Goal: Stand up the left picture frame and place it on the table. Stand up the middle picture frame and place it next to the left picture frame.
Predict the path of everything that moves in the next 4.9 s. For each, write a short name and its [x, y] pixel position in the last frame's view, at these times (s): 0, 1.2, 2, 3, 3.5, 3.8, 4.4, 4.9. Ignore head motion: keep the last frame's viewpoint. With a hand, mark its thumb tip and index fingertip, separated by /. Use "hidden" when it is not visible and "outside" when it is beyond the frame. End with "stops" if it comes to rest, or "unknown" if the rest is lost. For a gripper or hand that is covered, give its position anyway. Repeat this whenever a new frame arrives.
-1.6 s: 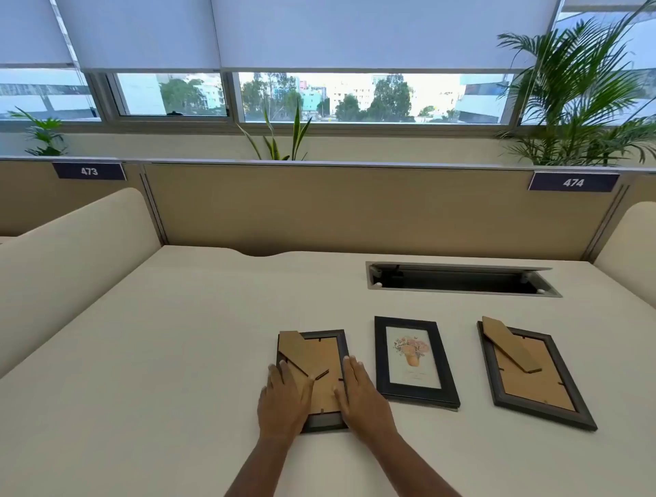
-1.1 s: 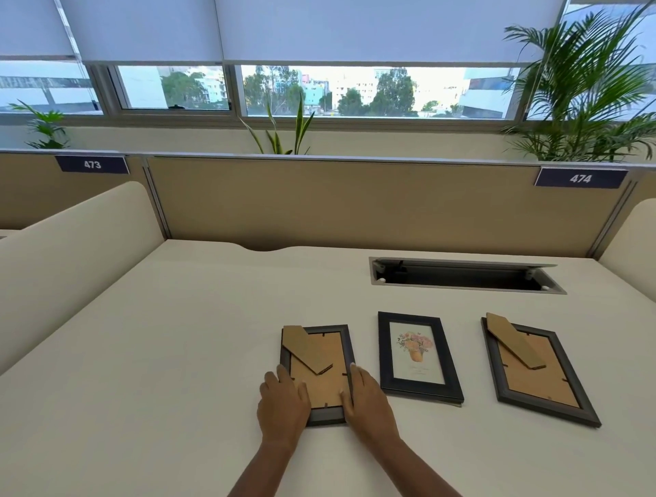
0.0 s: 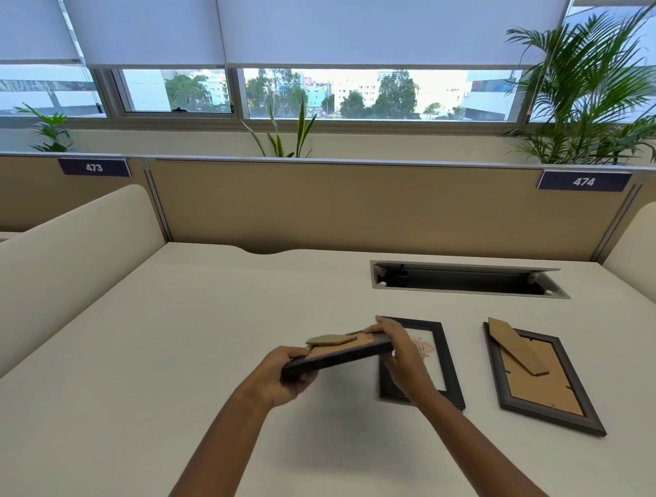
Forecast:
black frame with flower vase picture: [421, 362] [421, 362] [421, 362] [421, 362] [423, 363] [437, 357] [447, 342] [450, 340]
left hand: [311, 357]/[316, 360] [285, 327]/[318, 332] [294, 337]/[313, 336] [427, 387]/[413, 352] [421, 389]/[401, 373] [421, 384]/[402, 367] [418, 362]/[414, 354] [415, 367]/[410, 350]
right hand: [373, 345]/[366, 330] [365, 338]/[362, 327] [358, 342]/[356, 330] [444, 378]/[453, 369] [444, 386]/[453, 386] [455, 357]/[457, 358] [470, 348]/[474, 358] [468, 356]/[457, 347]

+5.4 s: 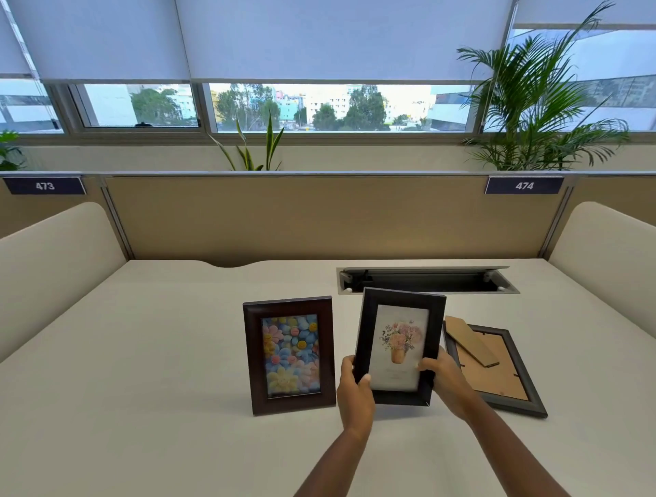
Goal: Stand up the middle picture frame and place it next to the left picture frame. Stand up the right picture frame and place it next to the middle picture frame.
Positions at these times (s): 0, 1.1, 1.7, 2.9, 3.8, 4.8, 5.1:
black frame with Happy Birthday picture: [492, 368] [492, 368] [492, 368] [490, 366] [538, 358] [525, 355] [519, 347]
left hand: [365, 376]/[352, 355] [362, 384]/[346, 362] [379, 413]/[340, 386] [474, 388]/[456, 367] [496, 359]/[503, 362] [451, 331]/[473, 342] [453, 337]/[462, 343]
right hand: [415, 367]/[410, 344] [407, 362]/[405, 341] [427, 369]/[425, 348] [530, 388]/[524, 381] [554, 360]/[548, 344] [556, 337]/[543, 325] [550, 335]/[542, 321]

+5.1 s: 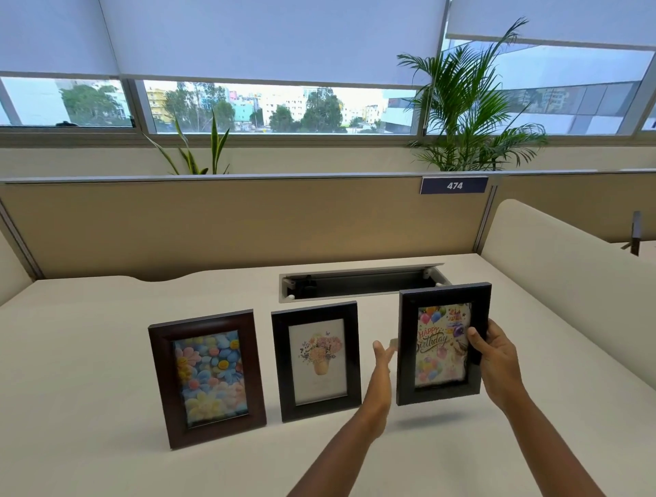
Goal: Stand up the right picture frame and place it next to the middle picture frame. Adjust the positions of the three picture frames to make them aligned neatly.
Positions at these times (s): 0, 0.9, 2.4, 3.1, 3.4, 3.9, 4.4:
dark brown frame with colorful flower picture: [210, 378] [210, 378] [210, 378] [215, 376] [217, 376] [164, 338] [115, 326]
black frame with Happy Birthday picture: [443, 344] [418, 345] stops
left hand: [380, 342]/[393, 345] [386, 376]/[381, 371] [246, 327]/[228, 294] [165, 422]/[165, 402] [166, 434]/[166, 418] [119, 392]/[119, 379] [70, 377]/[69, 368]
right hand: [470, 330]/[465, 316] [443, 330]/[440, 322] [297, 321]/[291, 305] [254, 403]/[267, 376] [259, 411]/[262, 393] [214, 368]/[210, 356] [168, 350]/[166, 342]

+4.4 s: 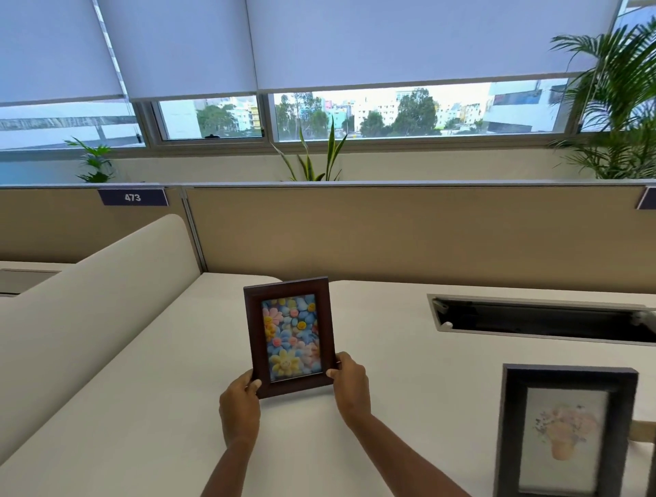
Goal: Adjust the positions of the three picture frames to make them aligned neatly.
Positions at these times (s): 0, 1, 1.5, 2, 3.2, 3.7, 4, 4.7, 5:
black frame with flower vase picture: [564, 439] [564, 439] [564, 439] [564, 439] [401, 338] [375, 329] [370, 326] stops
left hand: [254, 384]/[250, 373] [250, 394]/[235, 383] [335, 377]/[327, 360] [490, 396]/[485, 377] [363, 371]/[354, 357] [339, 372]/[332, 352] [340, 367]/[332, 352] [351, 369]/[331, 348] [350, 374]/[330, 354]
right hand: [337, 371]/[332, 360] [334, 388]/[335, 363] [368, 379]/[364, 352] [587, 371]/[601, 340] [436, 360]/[438, 352] [408, 347]/[410, 341] [402, 345]/[405, 338] [398, 349]/[403, 340] [397, 358]/[402, 343]

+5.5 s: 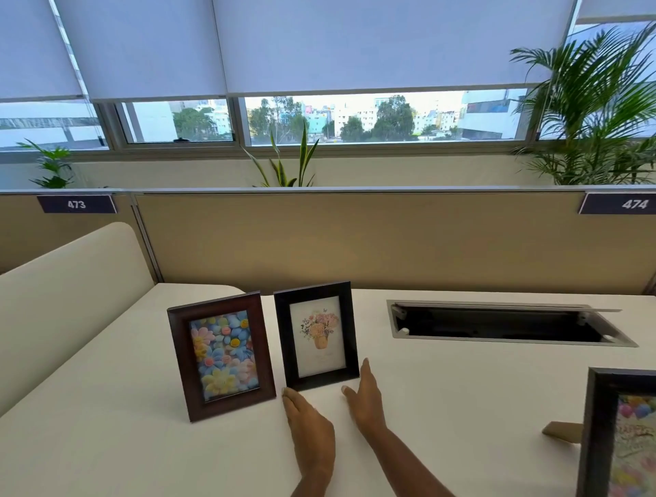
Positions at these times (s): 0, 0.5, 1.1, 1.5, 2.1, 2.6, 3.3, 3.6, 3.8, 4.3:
black frame with Happy Birthday picture: [630, 444] [630, 444] [630, 444] [620, 441] [567, 409] [431, 338] [401, 323] stops
left hand: [308, 413]/[280, 390] [374, 414]/[349, 390] [557, 400]/[541, 378] [578, 476]/[571, 468] [527, 448]/[527, 442] [402, 374]/[394, 365] [383, 357]/[366, 343] [384, 358]/[368, 345] [388, 360]/[369, 345] [390, 377]/[360, 357]
right hand: [345, 388]/[367, 358] [389, 396]/[400, 372] outside outside [636, 459]/[629, 447] [477, 363]/[474, 356] [433, 344]/[433, 339] [433, 343]/[435, 339] [436, 343]/[438, 339] [432, 355]/[447, 346]

